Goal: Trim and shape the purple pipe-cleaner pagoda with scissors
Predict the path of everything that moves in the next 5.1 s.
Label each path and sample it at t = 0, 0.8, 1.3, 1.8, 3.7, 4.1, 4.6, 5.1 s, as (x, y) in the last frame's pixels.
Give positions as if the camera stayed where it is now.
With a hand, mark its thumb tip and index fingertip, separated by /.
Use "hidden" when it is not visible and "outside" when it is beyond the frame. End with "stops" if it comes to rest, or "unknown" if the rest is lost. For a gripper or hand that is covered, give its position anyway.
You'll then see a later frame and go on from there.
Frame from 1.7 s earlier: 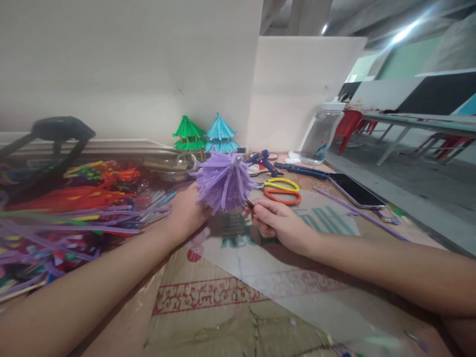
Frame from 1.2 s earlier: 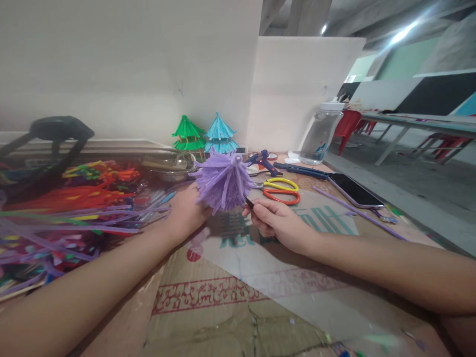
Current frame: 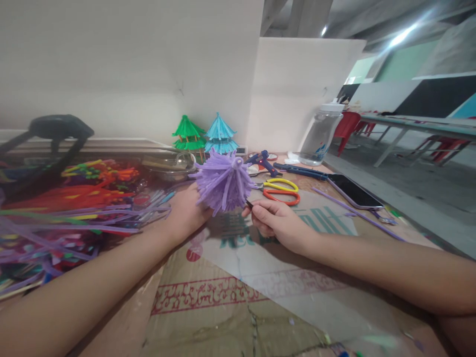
purple pipe-cleaner pagoda: (223, 182) (223, 183) (223, 183) (223, 182) hidden (217, 172) (222, 178) (223, 178)
small dark snips: (250, 205) (250, 205) (251, 204) (250, 204) (247, 206) (249, 203) (257, 185) (258, 186)
right hand: (248, 205)/(245, 218) (249, 206)/(247, 220) (251, 205)/(246, 219) (249, 206)/(246, 220) (247, 208)/(240, 218) (251, 201)/(241, 215) (256, 188)/(250, 189) (257, 189)/(251, 196)

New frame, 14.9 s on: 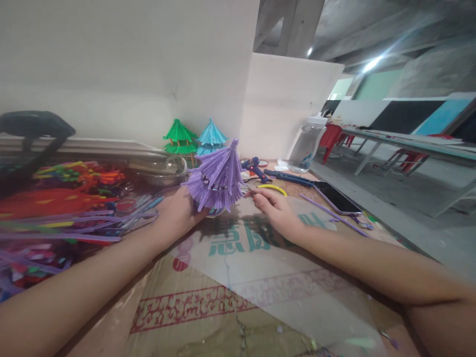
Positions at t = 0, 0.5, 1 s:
left hand: (206, 205)/(206, 187) (200, 199)/(199, 195) (207, 205)/(200, 191)

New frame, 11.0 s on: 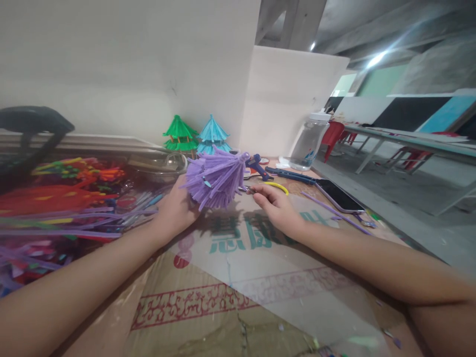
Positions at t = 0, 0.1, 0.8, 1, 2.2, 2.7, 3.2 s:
purple pipe-cleaner pagoda: hidden (213, 180) (204, 168) (201, 167) (204, 167) (209, 167) (211, 171)
small dark snips: (248, 189) (247, 189) (240, 195) (236, 231) (242, 190) stops
right hand: (250, 194)/(246, 193) (249, 195)/(245, 193) (237, 202)/(241, 208) (239, 227)/(242, 241) (238, 194)/(238, 199) (238, 195)/(238, 201) (244, 196)/(241, 200)

